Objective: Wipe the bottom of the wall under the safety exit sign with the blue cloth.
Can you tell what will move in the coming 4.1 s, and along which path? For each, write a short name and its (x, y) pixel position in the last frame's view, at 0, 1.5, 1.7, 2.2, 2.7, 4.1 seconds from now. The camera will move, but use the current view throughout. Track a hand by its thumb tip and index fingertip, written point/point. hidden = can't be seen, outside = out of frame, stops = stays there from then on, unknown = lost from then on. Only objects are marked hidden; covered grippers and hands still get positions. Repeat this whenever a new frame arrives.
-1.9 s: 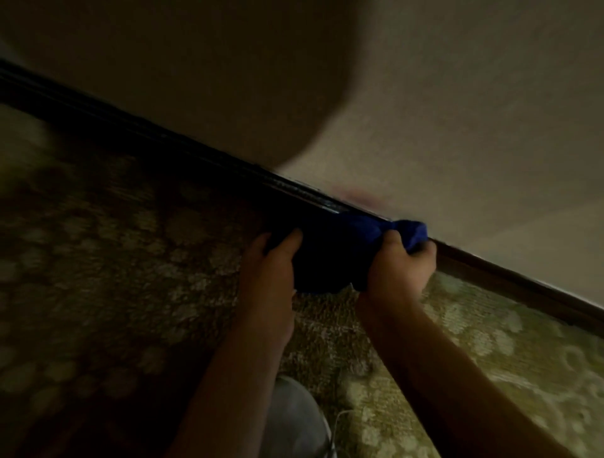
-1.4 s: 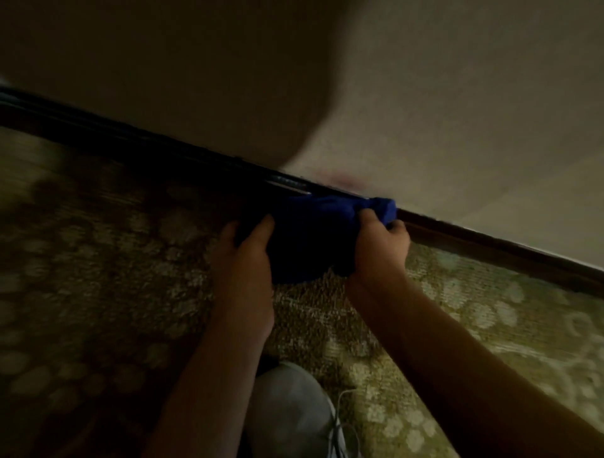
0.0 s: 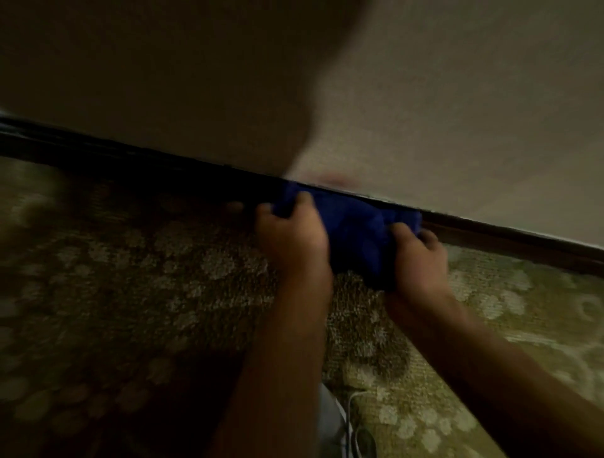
blue cloth: (354, 231) (263, 234) (270, 225) (171, 203) (109, 187) (200, 205)
left hand: (302, 196)/(283, 195) (213, 209)/(193, 205) (216, 200)/(207, 190) (111, 162)/(93, 168) (15, 158)/(19, 158) (154, 190)/(161, 185)
right hand: (390, 225)/(389, 224) (292, 214)/(293, 211) (302, 215)/(301, 209) (196, 195)/(208, 191) (153, 180)/(168, 184) (246, 191)/(233, 189)

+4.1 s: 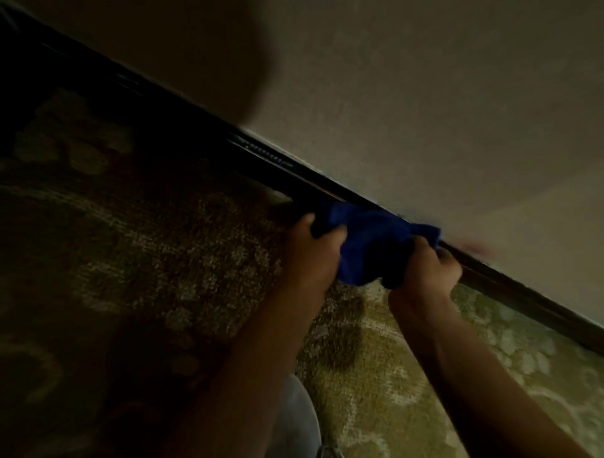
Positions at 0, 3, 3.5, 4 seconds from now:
blue cloth: (373, 244) (258, 193) (364, 237) (101, 151)
right hand: (411, 242)/(412, 242) (287, 193)/(280, 188) (360, 212)/(353, 224) (139, 108)/(127, 104)

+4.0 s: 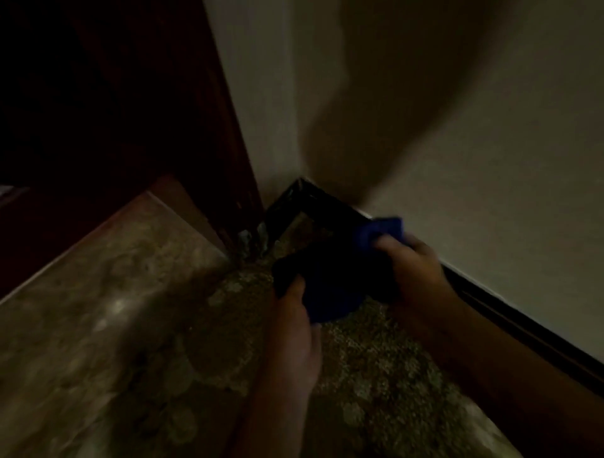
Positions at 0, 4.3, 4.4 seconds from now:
blue cloth: (338, 267) (283, 254) (281, 246)
left hand: (302, 274)/(304, 269) (252, 262)/(251, 260) (263, 258)/(259, 255)
right hand: (371, 243)/(365, 241) (311, 222)/(318, 218) (310, 210)/(313, 211)

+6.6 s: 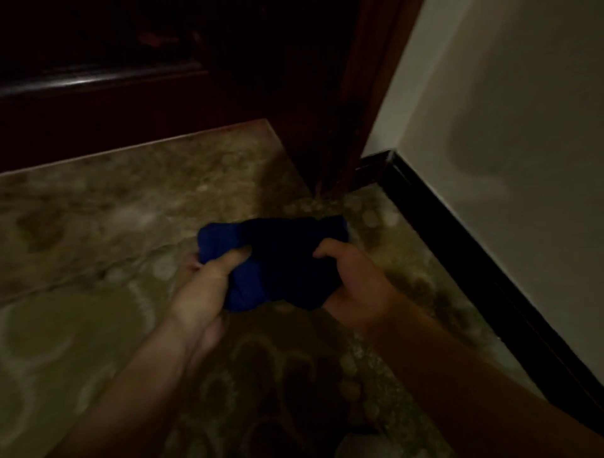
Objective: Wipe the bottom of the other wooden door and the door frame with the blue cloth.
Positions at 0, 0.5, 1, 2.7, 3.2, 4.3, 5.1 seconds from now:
blue cloth: (277, 261) (53, 334) outside outside outside outside outside
left hand: (247, 247)/(241, 243) outside unknown
right hand: (305, 250)/(297, 234) (57, 308)/(76, 278) unknown

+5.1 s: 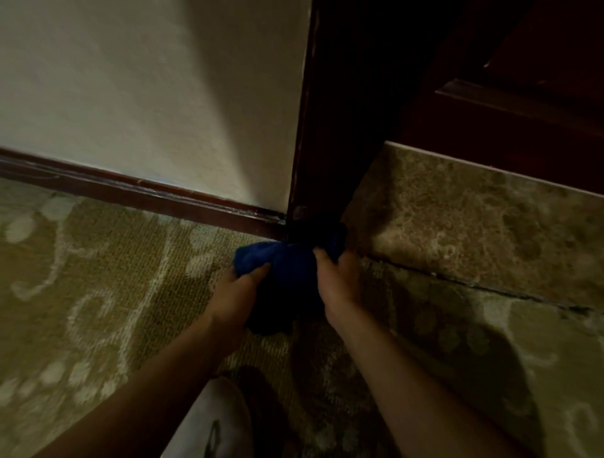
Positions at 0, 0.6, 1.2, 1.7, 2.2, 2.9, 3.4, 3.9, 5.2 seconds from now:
blue cloth: (286, 277) (315, 232) (299, 244) (267, 296) (203, 283) (213, 257) (221, 258) (236, 254) (236, 250)
left hand: (267, 263)/(270, 256) (291, 212)/(287, 202) (284, 234)/(283, 221) (235, 292)/(246, 285) (158, 271)/(163, 239) (186, 233)/(200, 244) (205, 233)/(205, 214) (211, 229)/(219, 231) (205, 236)/(214, 233)
right hand: (312, 242)/(329, 241) (352, 204)/(351, 196) (337, 226)/(346, 231) (307, 259)/(302, 268) (228, 245)/(233, 255) (231, 262)/(236, 253) (234, 243)/(239, 255) (270, 233)/(276, 240) (266, 232)/(285, 232)

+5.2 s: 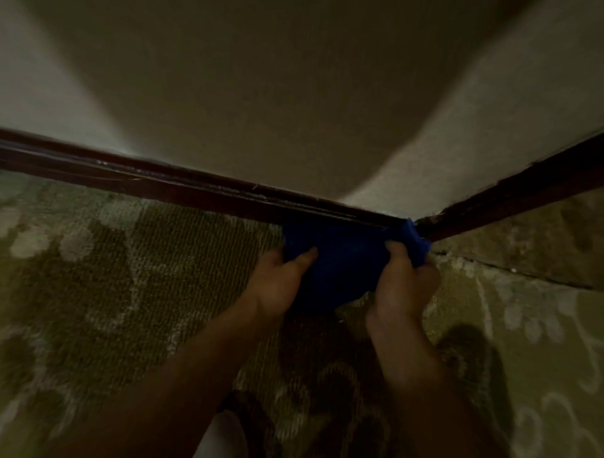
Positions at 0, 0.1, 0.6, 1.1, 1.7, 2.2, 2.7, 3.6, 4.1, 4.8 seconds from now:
blue cloth: (347, 260) (349, 258) (348, 258) (323, 256) (330, 256) (340, 256) (297, 249) (203, 284) (249, 274) (204, 240)
left hand: (316, 246)/(312, 240) (312, 242)/(309, 237) (317, 241)/(311, 233) (290, 247)/(280, 242) (295, 245)/(287, 230) (309, 243)/(302, 231) (261, 248)/(263, 229) (119, 272)/(153, 265) (201, 255)/(215, 264) (177, 213)/(183, 231)
right hand: (387, 241)/(397, 239) (388, 232)/(394, 232) (392, 228)/(395, 230) (368, 227)/(368, 223) (378, 227)/(385, 224) (389, 226)/(393, 226) (341, 217)/(350, 217) (285, 222)/(289, 217) (308, 236)/(313, 238) (238, 217)/(253, 214)

